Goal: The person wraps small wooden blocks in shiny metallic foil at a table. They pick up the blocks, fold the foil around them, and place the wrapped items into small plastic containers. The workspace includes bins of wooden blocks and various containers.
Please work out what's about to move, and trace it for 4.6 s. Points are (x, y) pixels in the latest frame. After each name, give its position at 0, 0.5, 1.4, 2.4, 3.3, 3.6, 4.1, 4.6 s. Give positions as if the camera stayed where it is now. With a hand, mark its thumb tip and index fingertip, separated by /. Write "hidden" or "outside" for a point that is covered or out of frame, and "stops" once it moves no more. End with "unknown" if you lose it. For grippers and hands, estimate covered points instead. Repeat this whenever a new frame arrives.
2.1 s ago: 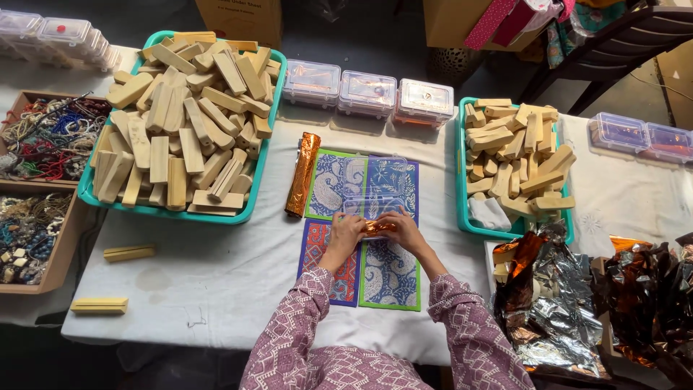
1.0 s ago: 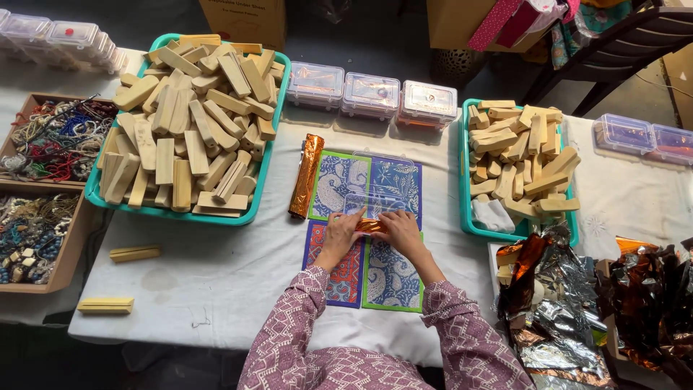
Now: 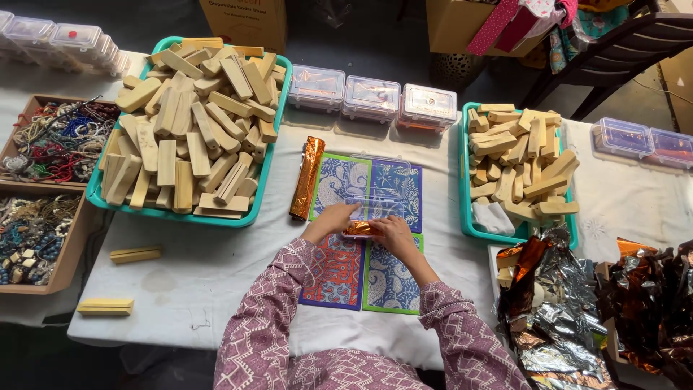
long copper foil-wrapped block: (307, 178) (312, 172) (367, 191) (362, 207) (368, 209) (369, 212) (373, 221) (374, 203)
left hand: (349, 217)/(356, 199) (319, 185)/(303, 176) (363, 206)/(363, 196) (315, 184)/(319, 185) (341, 192)/(321, 182) (365, 199)/(348, 182) (362, 210)/(364, 214) (353, 202)/(353, 202)
right hand: (373, 240)/(370, 220) (374, 239)/(372, 219) (379, 193)/(373, 194) (378, 212)/(378, 208) (380, 212)/(380, 210) (377, 212)/(377, 208) (382, 215)/(380, 210) (379, 214)/(387, 195)

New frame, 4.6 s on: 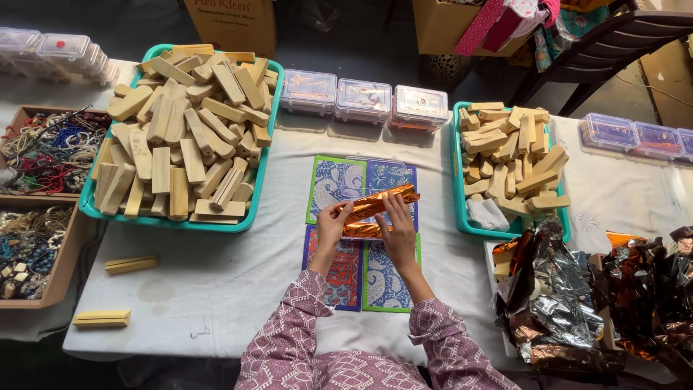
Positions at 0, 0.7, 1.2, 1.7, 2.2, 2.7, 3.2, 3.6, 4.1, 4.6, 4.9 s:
left hand: (350, 203)/(350, 203) (349, 204)/(348, 202) (362, 208)/(361, 205) (366, 207)/(363, 201) (366, 211)/(361, 204) (362, 212)/(358, 202) (360, 217)/(361, 204) (361, 216)/(360, 203) (368, 228)/(361, 203) (368, 229)/(360, 202) (367, 220)/(358, 199)
right hand: (377, 214)/(384, 195) (420, 195)/(423, 192) (390, 209)/(391, 196) (386, 211)/(387, 199) (380, 214)/(388, 204) (380, 213)/(385, 206) (380, 212)/(384, 206) (386, 213)/(387, 204) (391, 228)/(389, 222) (396, 199)/(408, 184) (403, 201)/(402, 189)

